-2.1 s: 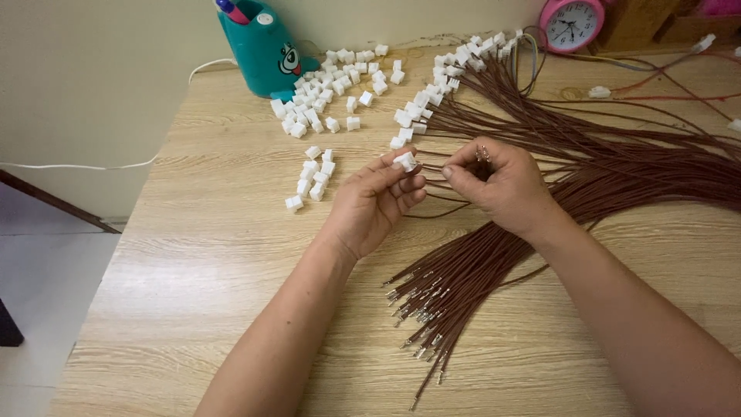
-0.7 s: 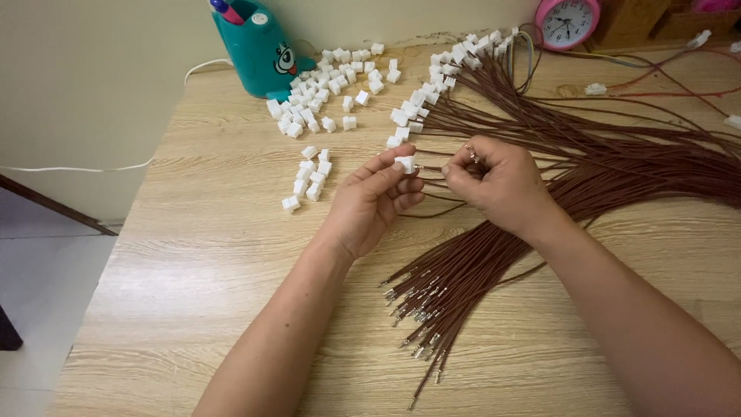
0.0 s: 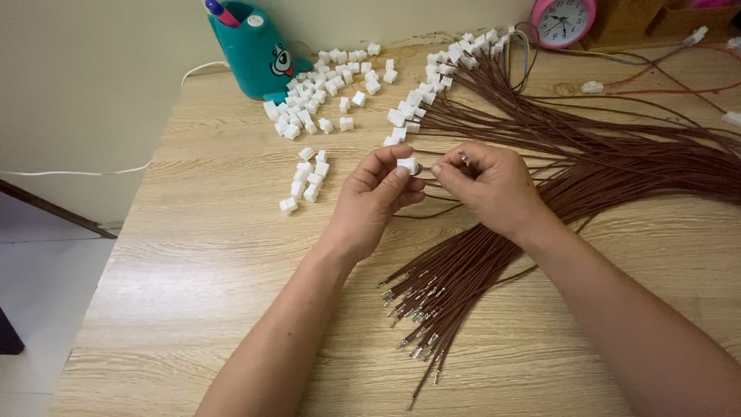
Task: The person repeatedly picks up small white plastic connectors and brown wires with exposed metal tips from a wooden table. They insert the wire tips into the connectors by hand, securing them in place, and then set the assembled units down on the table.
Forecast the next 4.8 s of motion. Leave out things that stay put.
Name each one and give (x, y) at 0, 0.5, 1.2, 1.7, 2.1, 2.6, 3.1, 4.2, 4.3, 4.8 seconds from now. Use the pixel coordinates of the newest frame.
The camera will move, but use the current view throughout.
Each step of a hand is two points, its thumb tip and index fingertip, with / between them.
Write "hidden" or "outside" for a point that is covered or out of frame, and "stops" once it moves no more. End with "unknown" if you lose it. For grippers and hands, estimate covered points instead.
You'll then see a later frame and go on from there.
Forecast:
white plastic connector: (408, 166) (410, 166) (386, 154) (403, 163) (408, 167) (410, 168) (386, 183) hidden hidden hidden
small bunch of brown wires: (468, 167) (464, 168) (473, 165) (463, 172) (458, 176) (454, 173) (468, 150) (475, 205) (489, 214) (481, 171)
large bundle of brown wires with metal tips: (556, 204) (556, 204) (556, 204) (556, 204) (556, 204) (556, 204) (556, 204) (591, 183) (592, 187) (590, 204)
bundle of brown wires with white connectors: (490, 108) (490, 108) (490, 108) (490, 108) (490, 108) (490, 108) (490, 108) (508, 90) stops
left hand: (403, 170)/(409, 151) (404, 171)/(410, 155) (378, 158)/(386, 142) (394, 165)/(405, 148) (399, 166)/(412, 153) (404, 169)/(413, 156) (406, 196)/(393, 164) (417, 120)/(412, 118) (426, 118)/(420, 114) (403, 151)/(411, 141)
right hand: (438, 168)/(436, 167) (434, 170)/(432, 166) (441, 170)/(440, 165) (432, 173)/(432, 165) (429, 178)/(431, 175) (426, 178)/(426, 168) (450, 157)/(454, 145) (473, 215)/(471, 210) (488, 225)/(484, 218) (461, 184)/(462, 193)

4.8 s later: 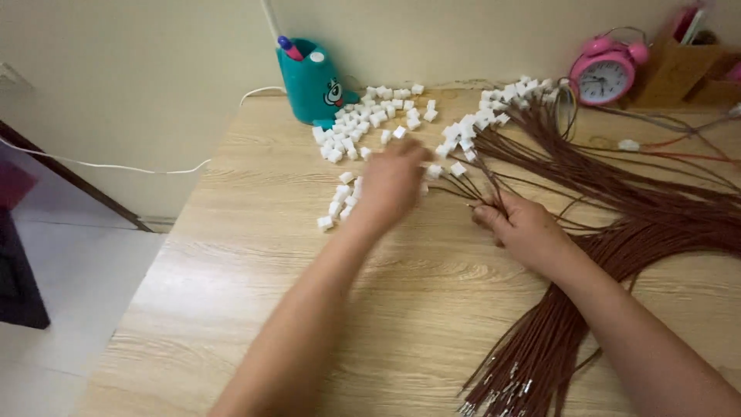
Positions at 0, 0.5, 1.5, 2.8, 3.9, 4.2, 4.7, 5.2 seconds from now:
white plastic connector: hidden hidden (422, 223) (443, 182) (449, 184) (451, 186) (459, 188) (418, 190)
small bunch of brown wires: (496, 197) (485, 188) (487, 184) (500, 188) (508, 190) (507, 191) (500, 192) (477, 197)
handful of white connectors: (342, 200) (342, 215) (396, 240) hidden hidden hidden hidden (391, 257)
left hand: (421, 170)/(429, 161) (369, 210)/(370, 193) (430, 236)/(427, 218) (438, 185)/(442, 168) (442, 186)/(449, 168) (446, 189)/(452, 171) (457, 191)/(456, 173) (393, 185)/(393, 164)
right hand: (475, 207)/(475, 216) (467, 196)/(465, 201) (472, 189)/(470, 192) (479, 194)/(480, 191) (479, 196)/(482, 201) (478, 198)/(481, 202) (475, 192)/(478, 201) (462, 190)/(461, 198)

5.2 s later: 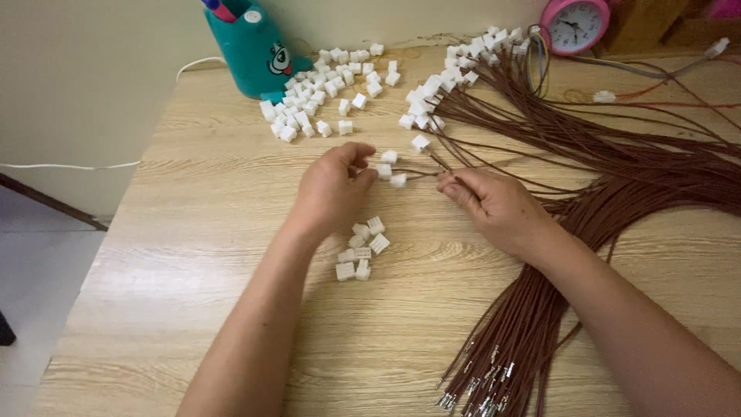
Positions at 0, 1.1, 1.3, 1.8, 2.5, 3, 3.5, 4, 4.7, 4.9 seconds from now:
white plastic connector: hidden (417, 169) (410, 172) (414, 169) (419, 165) (425, 165) (425, 165) (430, 171) stops
small bunch of brown wires: (461, 184) (466, 176) (459, 176) (483, 179) (510, 166) (513, 168) (511, 170) (507, 170) (498, 173) (501, 172)
left hand: (371, 176)/(371, 153) (418, 160)/(419, 154) (409, 157)/(412, 158) (428, 168)/(432, 160) (404, 160)/(414, 148) (421, 178)/(425, 153) (415, 171)/(420, 153) (419, 175)/(426, 158) stops
right hand: (445, 178)/(444, 187) (451, 184)/(449, 180) (448, 181)/(448, 184) (454, 179)/(440, 192) (459, 161)/(461, 163) (462, 162)/(463, 166) (464, 163)/(468, 175) (468, 169)/(470, 180) (457, 179)/(461, 175) (458, 178)/(461, 177)

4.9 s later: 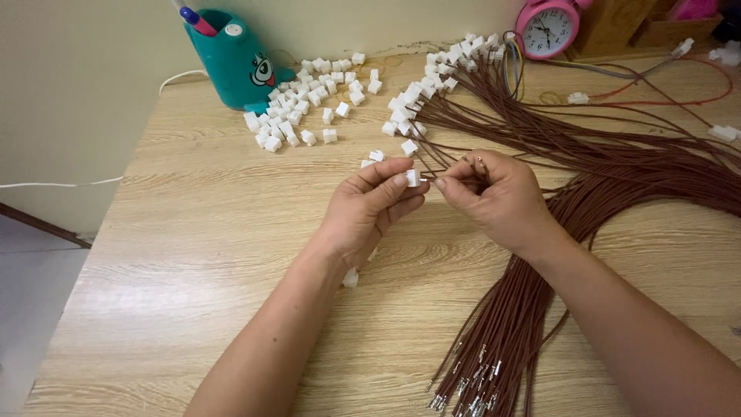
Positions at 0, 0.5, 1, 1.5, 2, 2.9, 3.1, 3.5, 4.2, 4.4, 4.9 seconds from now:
white plastic connector: (412, 177) (410, 176) (420, 184) (375, 175) (368, 186) hidden hidden hidden hidden hidden hidden
small bunch of brown wires: (479, 175) (483, 177) (468, 184) (451, 198) (466, 182) (440, 183) (439, 185) (488, 169) (487, 171) (484, 173) (483, 176)
left hand: (406, 178)/(410, 163) (400, 177)/(407, 161) (413, 184)/(417, 168) (372, 175)/(374, 161) (370, 270)/(371, 230) (418, 174)/(421, 167) (413, 173)/(417, 176) (395, 173)/(412, 155) (400, 178)/(412, 158) stops
right hand: (439, 181)/(442, 181) (441, 182)/(443, 176) (435, 185)/(441, 185) (430, 196)/(428, 207) (439, 176)/(436, 185) (429, 193)/(435, 197) (430, 191)/(432, 198) (446, 167)/(447, 167) (445, 171)/(448, 174) (444, 172)/(447, 178) (447, 174)/(450, 188)

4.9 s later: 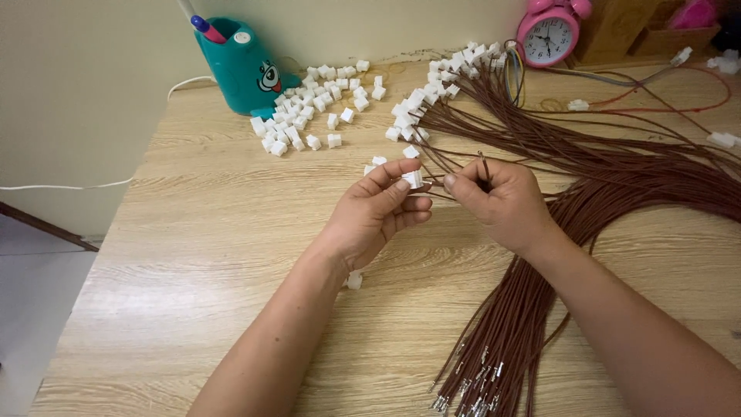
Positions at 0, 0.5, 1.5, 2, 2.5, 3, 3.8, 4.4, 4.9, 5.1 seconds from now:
white plastic connector: (412, 180) (416, 185) (412, 183) (416, 184) (421, 189) (387, 195) hidden hidden hidden hidden
small bunch of brown wires: (484, 181) (477, 185) (470, 186) (467, 187) (463, 193) (447, 194) (460, 165) (439, 204) (454, 177) (450, 178)
left hand: (405, 184)/(417, 166) (410, 188)/(422, 171) (406, 186)/(418, 169) (409, 186)/(422, 171) (417, 191)/(428, 175) (361, 213)/(364, 185) (402, 190)/(410, 179) (418, 184)/(431, 177) (416, 191)/(416, 159) (418, 197)/(419, 175)
right hand: (449, 178)/(452, 192) (442, 185)/(448, 190) (439, 184)/(443, 189) (436, 187)/(436, 185) (440, 193)/(439, 191) (432, 196)/(430, 204) (457, 179)/(448, 162) (424, 208)/(439, 227) (449, 173)/(447, 169) (447, 174)/(445, 172)

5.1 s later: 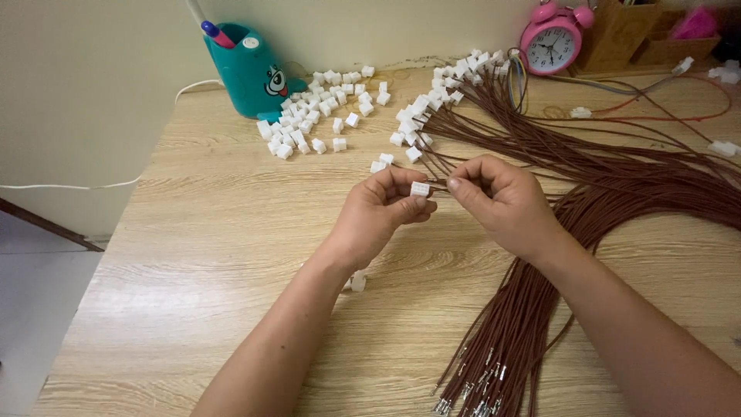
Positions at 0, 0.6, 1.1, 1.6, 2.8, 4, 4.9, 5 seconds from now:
white plastic connector: (420, 189) (423, 184) (412, 180) (418, 181) (424, 188) (418, 187) (380, 200) (380, 200)
small bunch of brown wires: (454, 183) (450, 185) (447, 190) (447, 189) (445, 194) (437, 193) hidden hidden
left hand: (423, 201)/(423, 179) (428, 198)/(428, 171) (400, 174)/(414, 159) (406, 179)/(417, 165) (415, 184)/(423, 173) (410, 185)/(414, 171) (420, 239)/(430, 227) (423, 246)/(431, 234)
right hand: (452, 179)/(449, 177) (450, 184)/(442, 181) (449, 194)/(450, 196) (447, 194)/(450, 192) (444, 195)/(446, 193) (438, 197)/(439, 195) (516, 344)/(477, 320) (513, 338)/(487, 324)

